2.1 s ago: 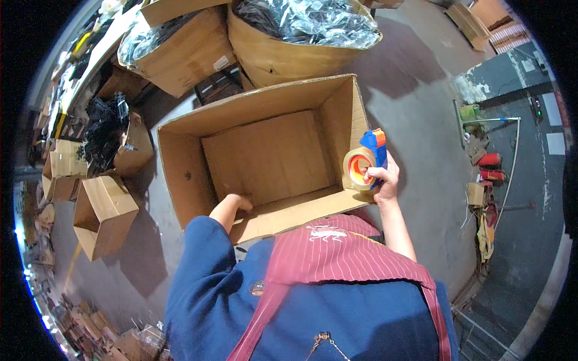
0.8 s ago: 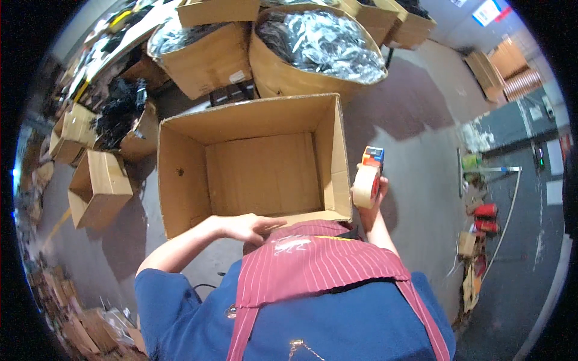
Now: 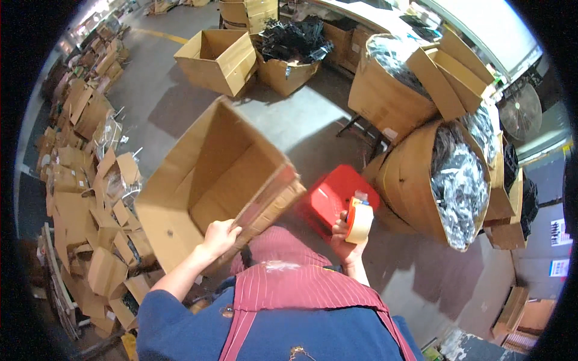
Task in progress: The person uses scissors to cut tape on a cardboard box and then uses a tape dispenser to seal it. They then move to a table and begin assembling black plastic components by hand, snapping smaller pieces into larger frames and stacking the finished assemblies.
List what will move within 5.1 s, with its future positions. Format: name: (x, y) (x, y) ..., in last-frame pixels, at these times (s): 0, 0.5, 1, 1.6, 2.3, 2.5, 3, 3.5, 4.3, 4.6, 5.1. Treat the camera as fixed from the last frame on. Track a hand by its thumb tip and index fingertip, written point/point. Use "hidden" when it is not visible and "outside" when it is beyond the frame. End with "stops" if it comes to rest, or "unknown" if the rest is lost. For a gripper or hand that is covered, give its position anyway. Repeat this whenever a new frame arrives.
large open cardboard box: (217, 185) (191, 176) (203, 123) (207, 5) outside (242, 0) outside stops
blue and orange tape dispenser: (359, 218) (295, 148) (314, 91) (322, 33) (333, 24) (345, 24) (393, 23) (423, 33) (441, 40) (439, 32) (439, 32)
left hand: (241, 230)/(238, 228) (199, 191)/(190, 194) (183, 123)/(180, 121) (191, 8)/(189, 6) (249, 1)/outside (247, 0)/outside outside (344, 13)/(348, 10) (378, 24)/(375, 17) (380, 21)/(377, 17) (374, 20)/(374, 17)
right hand: (363, 223)/(347, 216) (298, 159)/(284, 164) (314, 99)/(307, 104) (322, 37)/(317, 42) (332, 28)/(329, 33) (343, 28)/(341, 32) (389, 24)/(387, 27) (423, 37)/(418, 38) (442, 41)/(440, 44) (435, 31)/(434, 32) (391, 28)/(391, 28)

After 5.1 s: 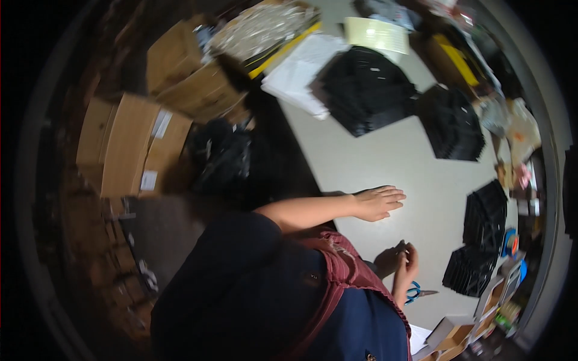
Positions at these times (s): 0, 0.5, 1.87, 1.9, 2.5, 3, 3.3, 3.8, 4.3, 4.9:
bundle of black plastic frames: hidden (222, 150) (407, 211) (407, 213) (387, 221) (383, 219) (382, 216) stops
white tie strip: hidden (398, 220) (398, 220) (398, 220) (396, 204) (397, 202) (398, 225) (384, 207) (379, 217) (392, 212)
left hand: (388, 217)/(401, 203) (225, 171)/(204, 163) (363, 176)/(411, 198) (363, 173)/(415, 191) (378, 216)/(369, 200) (377, 201)/(367, 201) (381, 218)/(376, 220) (373, 194)/(375, 190) (380, 212)/(369, 201) (367, 189)/(370, 187)
right hand: (403, 253)/(409, 244) (378, 199)/(389, 188) (415, 275)/(415, 235) (410, 280)/(417, 242) (403, 223)/(415, 210) (398, 204)/(413, 190) (406, 209)/(417, 191) (400, 203)/(408, 186) stops

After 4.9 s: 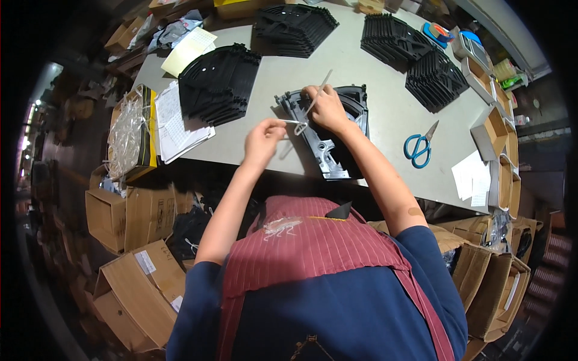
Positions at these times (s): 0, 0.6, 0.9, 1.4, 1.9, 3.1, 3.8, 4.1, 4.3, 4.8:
bundle of black plastic frames: (329, 131) (308, 130) (313, 126) (315, 123) (317, 125) (227, 103) stops
bundle of black plastic frames: hidden hidden hidden hidden (205, 236) (165, 222) (300, 138) (351, 122) (358, 125) (355, 124)
white tie strip: (305, 116) (298, 141) (161, 110) (106, 165) hidden hidden hidden hidden hidden hidden
white tie strip: hidden hidden hidden hidden hidden (151, 242) (151, 242) (151, 242) (326, 102) (328, 95)
left hand: (283, 130)/(284, 126) (298, 147)/(300, 153) (152, 108)/(167, 111) (121, 163)/(117, 160) (201, 238)/(188, 243) (163, 243)/(151, 230) (283, 134)/(256, 111) (307, 120)/(301, 97) (318, 121)/(316, 102) (317, 112)/(313, 111)
right hand: (316, 106)/(306, 92) (321, 108)/(307, 92) (337, 95)/(324, 80) (343, 95)/(334, 79) (347, 88)/(338, 72) (279, 121)/(280, 90) (327, 165)/(346, 111) (381, 129)/(372, 125) (376, 129)/(378, 120) (374, 127)/(376, 116)

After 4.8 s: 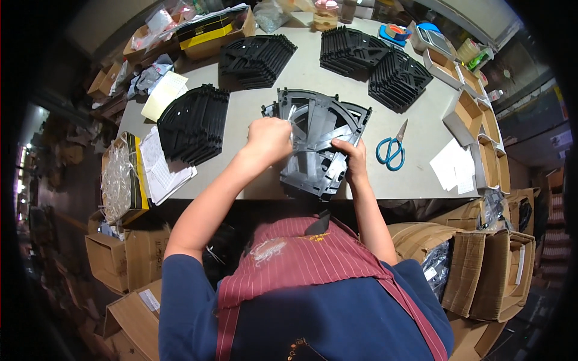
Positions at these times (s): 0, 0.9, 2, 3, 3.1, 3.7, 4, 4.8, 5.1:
bundle of black plastic frames: (270, 111) (270, 111) (270, 111) (270, 111) (270, 111) (270, 111) (270, 111) (270, 111) (290, 142)
bundle of black plastic frames: (320, 143) (303, 150) (305, 151) (305, 140) (308, 143) (356, 125) (348, 128) (373, 165) (382, 183)
white tie strip: (294, 119) (270, 137) (285, 152) (305, 128) (308, 144) (72, 197) (113, 192) hidden hidden
stack of black fan-shaped assemblies: (193, 124) (193, 124) (193, 124) (193, 124) (193, 124) (193, 124) (193, 124) (187, 89) (190, 81)
left hand: (281, 138)/(278, 138) (248, 120)/(250, 112) (270, 155)/(270, 148) (231, 157)/(234, 162) (244, 176)/(246, 179) (56, 224)/(57, 222) (122, 194)/(118, 189) (202, 110)/(204, 89) (273, 124)/(282, 109)
right hand: (338, 141)/(340, 130) (326, 140)/(336, 135) (331, 137)/(337, 132) (341, 135)/(323, 133) (342, 143)/(330, 140) (390, 141)/(377, 135) (386, 141)/(376, 137) (402, 185)/(396, 177) (406, 202)/(406, 195)

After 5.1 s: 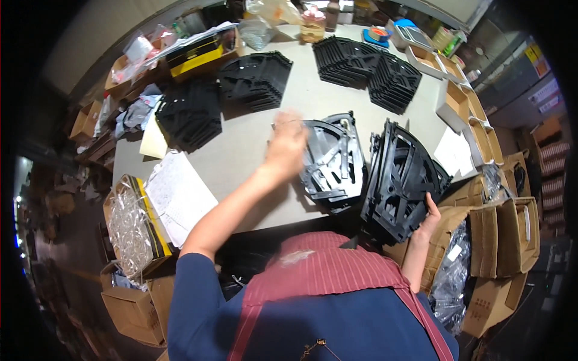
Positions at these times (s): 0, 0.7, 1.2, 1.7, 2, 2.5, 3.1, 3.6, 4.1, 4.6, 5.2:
bundle of black plastic frames: (325, 162) (288, 161) (248, 167) stops
bundle of black plastic frames: (402, 183) (383, 169) (338, 159) (327, 164) (333, 163) (325, 169) (326, 173) (320, 174) (322, 172) (324, 177) (294, 168)
blue-handled scissors: (408, 149) (408, 149) (408, 149) (410, 141) (435, 119) stops
black fan-shaped plastic frame: hidden hidden hidden hidden hidden (381, 165) (420, 165) (449, 168) stops
black fan-shaped plastic frame: hidden hidden hidden hidden hidden hidden hidden (345, 170) (344, 168) (389, 141) (376, 123)
left hand: (299, 146)/(306, 130) (325, 174)/(319, 172) (296, 164)/(290, 152) (309, 163)/(311, 167) (314, 161)/(316, 166) (308, 169)/(315, 166) (306, 170)/(310, 166) (304, 174)/(308, 172) (290, 171)/(301, 166) (313, 179)/(303, 171) (259, 181)/(252, 174)
right hand: (426, 196)/(425, 190) (407, 168)/(404, 166) (363, 146)/(359, 145) (391, 153)/(396, 140) (419, 121)/(429, 117) (346, 169)/(353, 153) (383, 149)/(386, 139) (335, 183)/(340, 167) (321, 187)/(326, 175) (390, 134)/(393, 124) (397, 129)/(394, 122)

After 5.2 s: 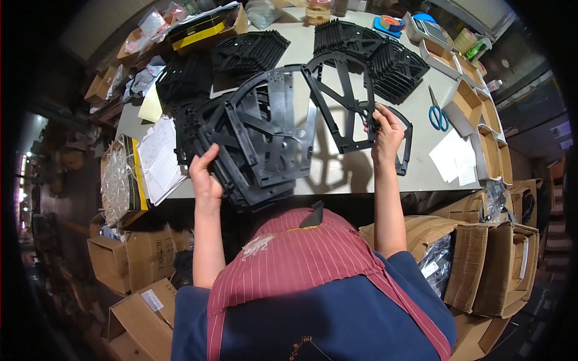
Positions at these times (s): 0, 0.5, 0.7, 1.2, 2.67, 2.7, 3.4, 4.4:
bundle of black plastic frames: (255, 140) (228, 162) (225, 164) (227, 165) (231, 167) (231, 167) (253, 164) (234, 171)
black fan-shaped plastic frame: (341, 99) (327, 109) (321, 107) (308, 131) stops
black fan-shaped plastic frame: hidden hidden hidden hidden (301, 143) (320, 142) (383, 131) (378, 134)
left hand: (216, 147)/(213, 141) (195, 185)/(198, 177) (191, 191)/(194, 184) (192, 187)/(189, 178) (211, 169)/(205, 160) (210, 170)/(204, 160) (221, 159)/(225, 151) (195, 163)/(203, 155)
right hand: (378, 113)/(376, 106) (360, 119)/(354, 109) (356, 119)/(352, 110) (293, 135)/(294, 135) (341, 109)/(335, 115) (359, 104)/(350, 109) (355, 127)/(356, 121) (383, 123)/(388, 115)

